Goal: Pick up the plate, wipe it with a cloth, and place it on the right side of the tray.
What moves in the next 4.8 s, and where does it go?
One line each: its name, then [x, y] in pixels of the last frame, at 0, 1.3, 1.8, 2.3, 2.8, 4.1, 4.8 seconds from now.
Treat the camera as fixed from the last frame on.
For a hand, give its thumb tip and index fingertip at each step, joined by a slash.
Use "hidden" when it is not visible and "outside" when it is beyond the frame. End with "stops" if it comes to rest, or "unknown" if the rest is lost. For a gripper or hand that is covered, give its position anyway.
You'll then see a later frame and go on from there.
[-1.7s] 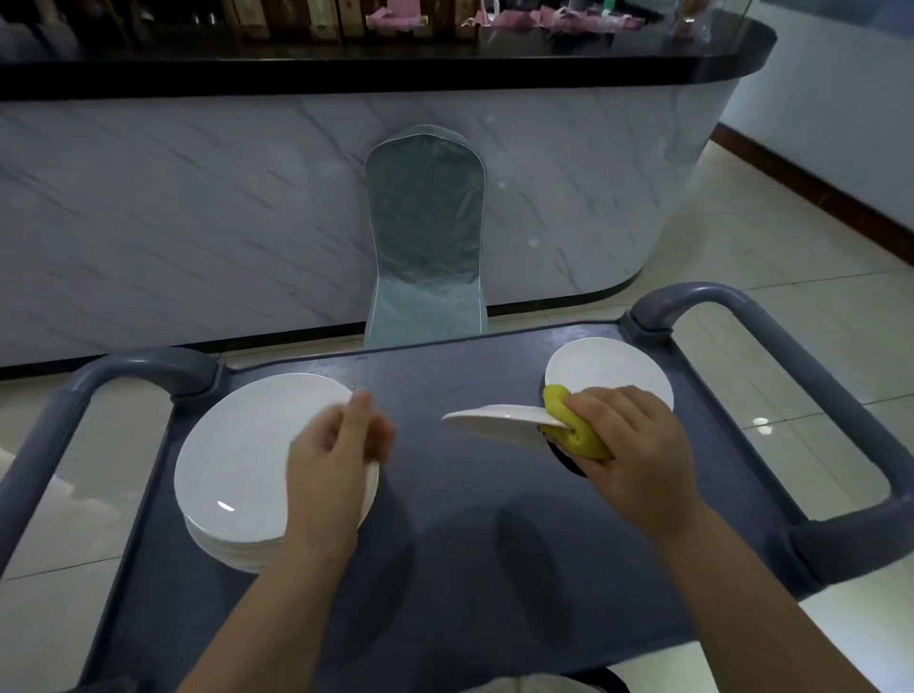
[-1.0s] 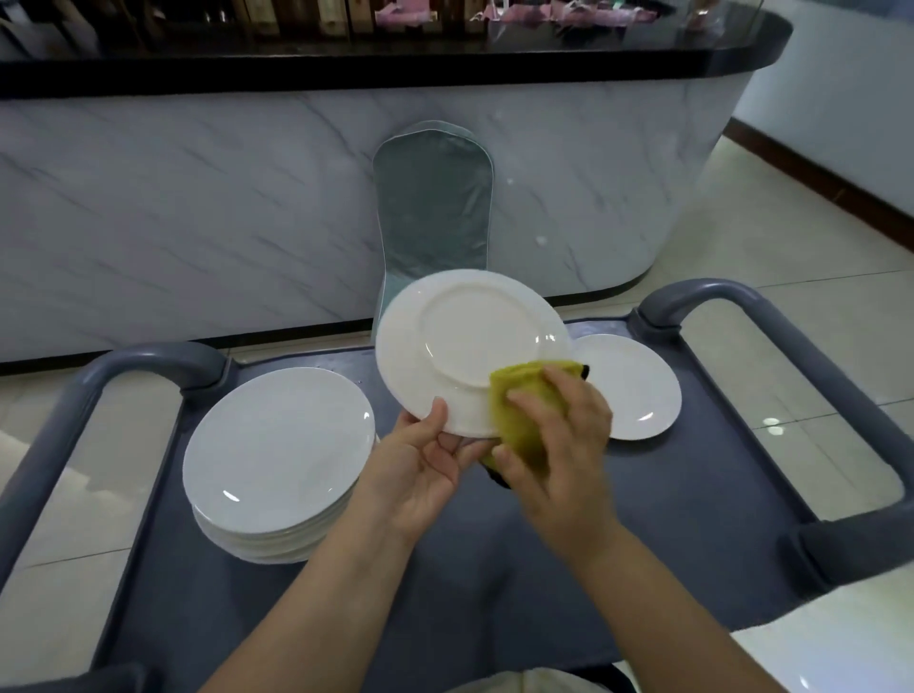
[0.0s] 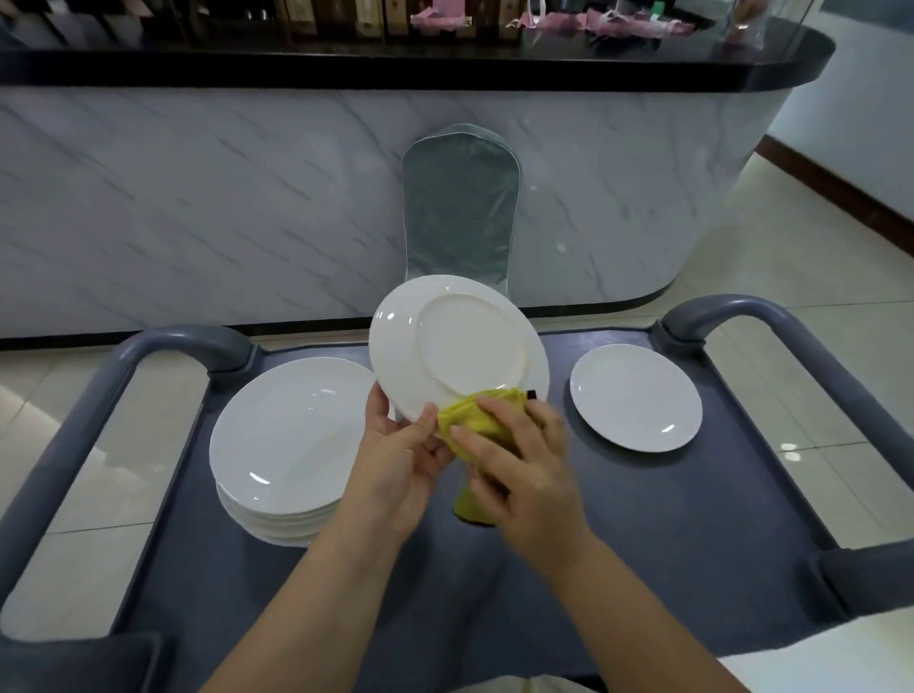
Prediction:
white round plate: [458, 354] [532, 414] [481, 388] [468, 358] [478, 381] [502, 376] [540, 411]
yellow cloth with black trim: [483, 436] [555, 365] [542, 364] [535, 427] [433, 367] [534, 429] [582, 386]
left hand: [442, 407]/[414, 359] [486, 451]/[476, 380] [440, 430]/[418, 375] [440, 399]/[422, 352] [455, 434]/[439, 366] [480, 432]/[469, 364] [510, 466]/[502, 399]
right hand: [476, 452]/[458, 423] [536, 338]/[518, 317] [513, 322]/[490, 309] [541, 404]/[526, 379] [433, 391]/[409, 384] [530, 428]/[507, 402] [583, 388]/[565, 367]

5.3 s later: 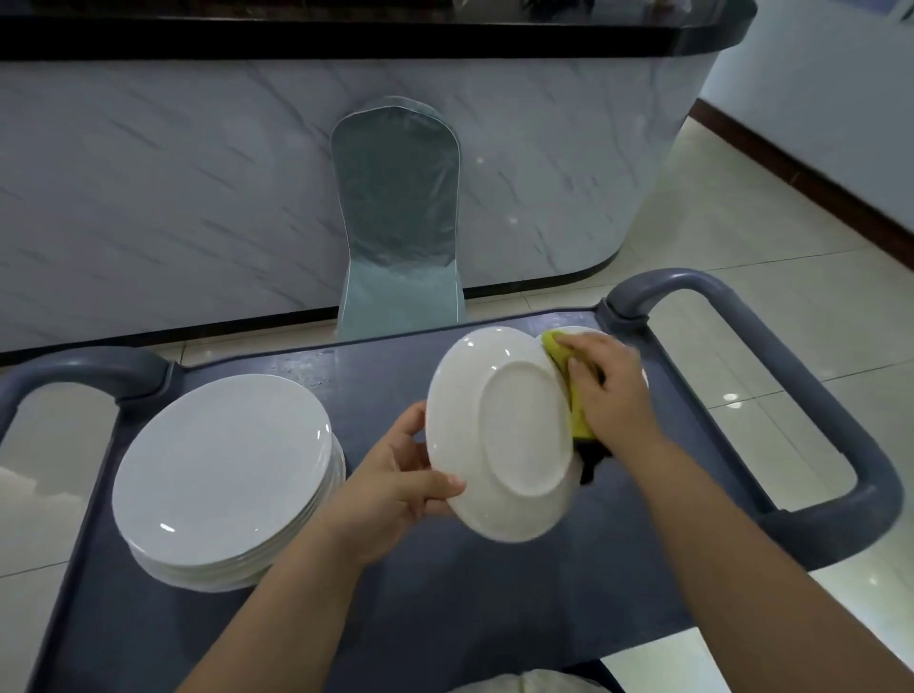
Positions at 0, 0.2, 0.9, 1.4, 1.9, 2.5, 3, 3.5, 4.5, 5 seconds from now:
white round plate: [504, 433] [505, 453] [442, 385] [497, 435] [495, 438] [558, 334] [576, 353] [582, 374] [582, 383] [582, 383]
white round plate: [223, 470] [223, 470] [223, 470] [223, 470] [223, 470] [223, 470] [223, 470] [223, 470] [259, 451] [265, 459]
yellow cloth with black trim: [577, 389] [488, 391] [494, 454] [567, 409] [543, 425] [648, 473] [704, 476] [675, 480] [362, 488] [363, 474]
left hand: [463, 489]/[465, 409] [470, 477]/[482, 417] [420, 429]/[410, 382] [452, 499]/[463, 434] [466, 505]/[477, 442] [534, 360]/[565, 338] [569, 399]/[598, 369] [589, 436]/[597, 428] [162, 522]/[151, 575] [160, 529]/[125, 580]
right hand: [574, 362]/[555, 343] [481, 386]/[453, 372] [491, 419]/[470, 399] [557, 358]/[537, 340] [539, 407]/[524, 382] [637, 449]/[631, 417] [692, 455]/[681, 424] [662, 460]/[648, 432] [348, 469]/[319, 455] [349, 447]/[324, 432]

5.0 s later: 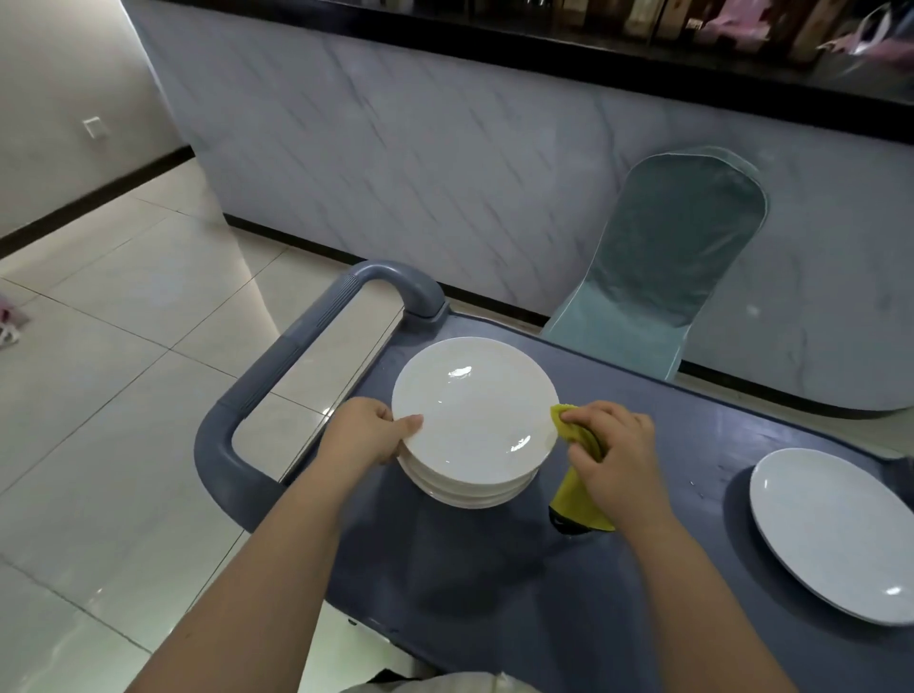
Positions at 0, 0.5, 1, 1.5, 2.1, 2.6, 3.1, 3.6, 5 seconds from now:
white round plate: [476, 410] [462, 390] [449, 375] [433, 344] [573, 415] [637, 448] [652, 466] [666, 480] [643, 471]
yellow cloth with black trim: [577, 474] [587, 469] [576, 476] [582, 452] [558, 445] [644, 486] [709, 544] [750, 528] [809, 518]
left hand: [416, 418]/[387, 438] [390, 381]/[371, 379] [386, 347]/[379, 357] [375, 310]/[380, 307] [524, 453]/[542, 391] [587, 478]/[615, 416] [610, 492]/[646, 433] [638, 511]/[673, 448] [695, 381]/[676, 395]
right hand: [574, 444]/[562, 419] [587, 438]/[575, 411] [572, 444]/[560, 419] [588, 431]/[579, 406] [559, 483]/[551, 435] [649, 519]/[634, 477] [719, 564]/[706, 518] [755, 554]/[750, 494] [763, 482]/[810, 458]

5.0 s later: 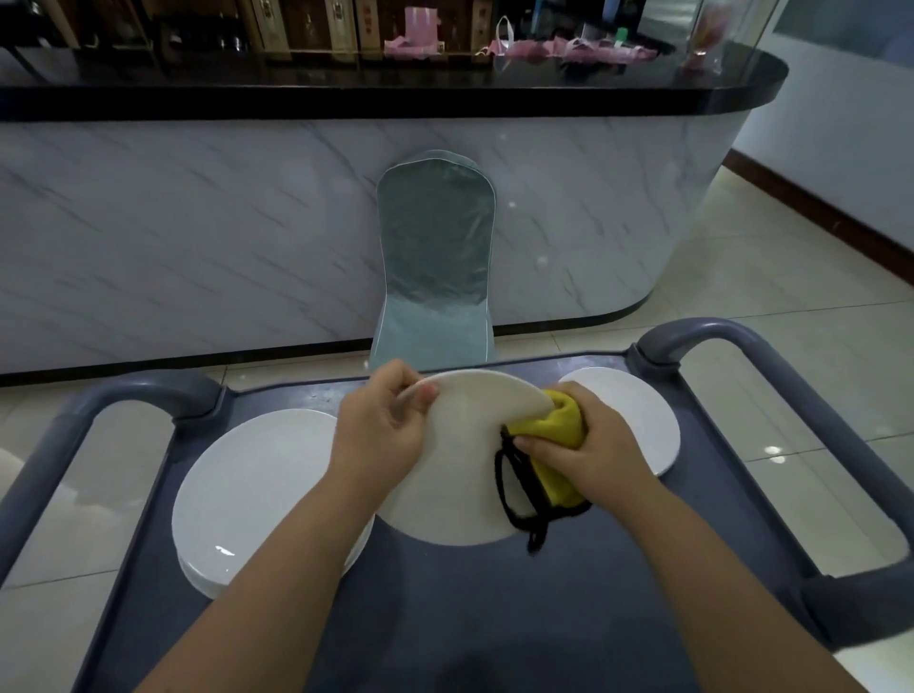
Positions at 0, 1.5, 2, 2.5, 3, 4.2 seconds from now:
white round plate: [464, 457] [491, 473] [467, 465] [482, 484] [469, 447] [467, 479]
yellow cloth with black trim: [547, 450] [570, 428] [548, 442] [571, 484] [557, 494] [539, 465]
left hand: [431, 381]/[418, 402] [439, 378]/[448, 393] [431, 385]/[439, 394] [417, 408]/[429, 422] [363, 416]/[392, 424] [439, 411]/[447, 412]
right hand: [510, 439]/[531, 402] [538, 409]/[561, 374] [513, 437]/[531, 393] [534, 465]/[558, 426] [531, 460]/[558, 439] [501, 465]/[525, 419]

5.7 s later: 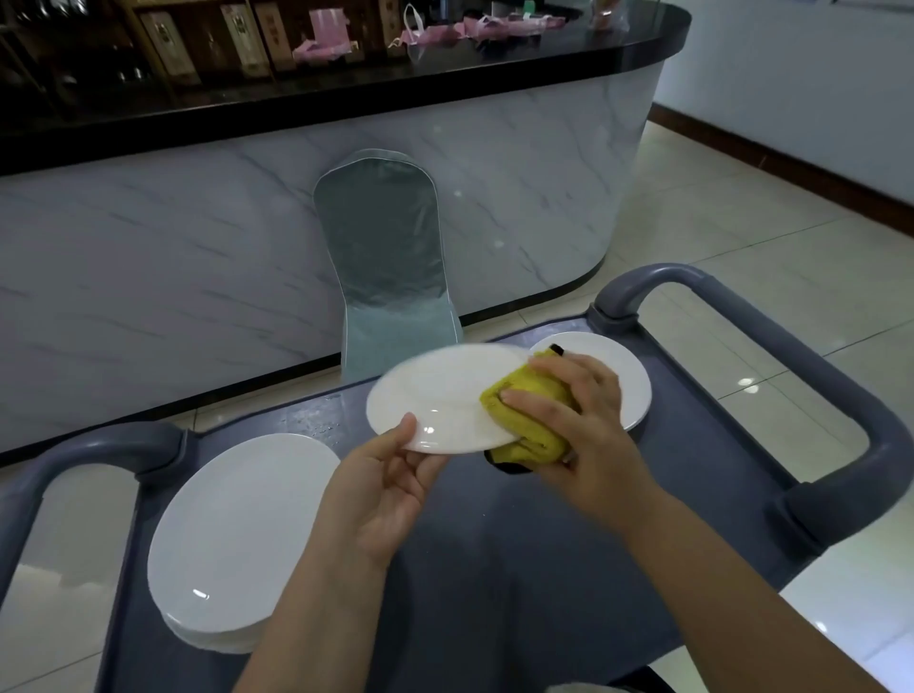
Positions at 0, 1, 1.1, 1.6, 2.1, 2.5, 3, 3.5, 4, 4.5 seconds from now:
white round plate: [458, 399] [410, 382] [408, 382] [448, 428] [434, 408] [451, 402] [471, 420] [443, 397] [479, 407] [480, 431]
yellow cloth with black trim: [526, 413] [465, 455] [509, 441] [384, 399] [536, 445] [551, 443] [410, 398] [510, 459] [524, 375] [504, 388]
left hand: [421, 421]/[432, 409] [400, 439]/[384, 393] [398, 447]/[373, 394] [430, 481]/[409, 414] [415, 456]/[392, 409] [429, 457]/[412, 407] [443, 471]/[430, 408] [432, 441]/[416, 407] [469, 473]/[448, 402] [465, 493]/[445, 423]
right hand: [508, 437]/[507, 386] [470, 465]/[442, 449] [509, 431]/[486, 402] [396, 423]/[362, 422] [527, 404]/[509, 379] [547, 417]/[534, 389] [424, 426]/[394, 428] [510, 432]/[485, 407] [514, 347]/[500, 322] [501, 386]/[483, 364]

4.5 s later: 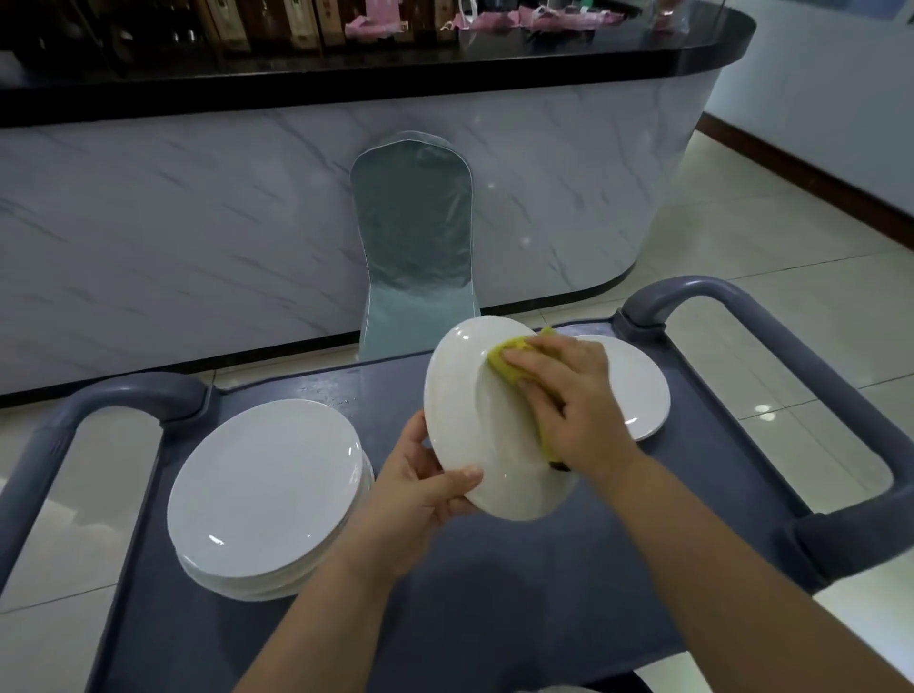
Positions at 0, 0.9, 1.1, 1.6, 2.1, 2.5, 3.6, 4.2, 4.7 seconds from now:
white round plate: [500, 417] [499, 450] [479, 446] [438, 428] [503, 450] [485, 433] [509, 452] [488, 421] [514, 420]
yellow cloth with black trim: [527, 379] [551, 404] [423, 426] [544, 471] [577, 439] [563, 484] [511, 406] [573, 492] [583, 483]
left hand: [480, 475]/[466, 406] [471, 504]/[464, 429] [452, 489]/[445, 423] [423, 470]/[401, 419] [470, 505]/[464, 429] [467, 479]/[450, 422] [491, 495]/[471, 433] [472, 476]/[451, 421] [493, 481]/[475, 416]
right hand: [525, 376]/[510, 353] [542, 375]/[524, 351] [439, 453]/[405, 452] [528, 432]/[509, 411] [566, 405]/[551, 382] [554, 451]/[535, 427] [486, 365]/[463, 357] [573, 457]/[561, 434] [576, 473]/[557, 462]

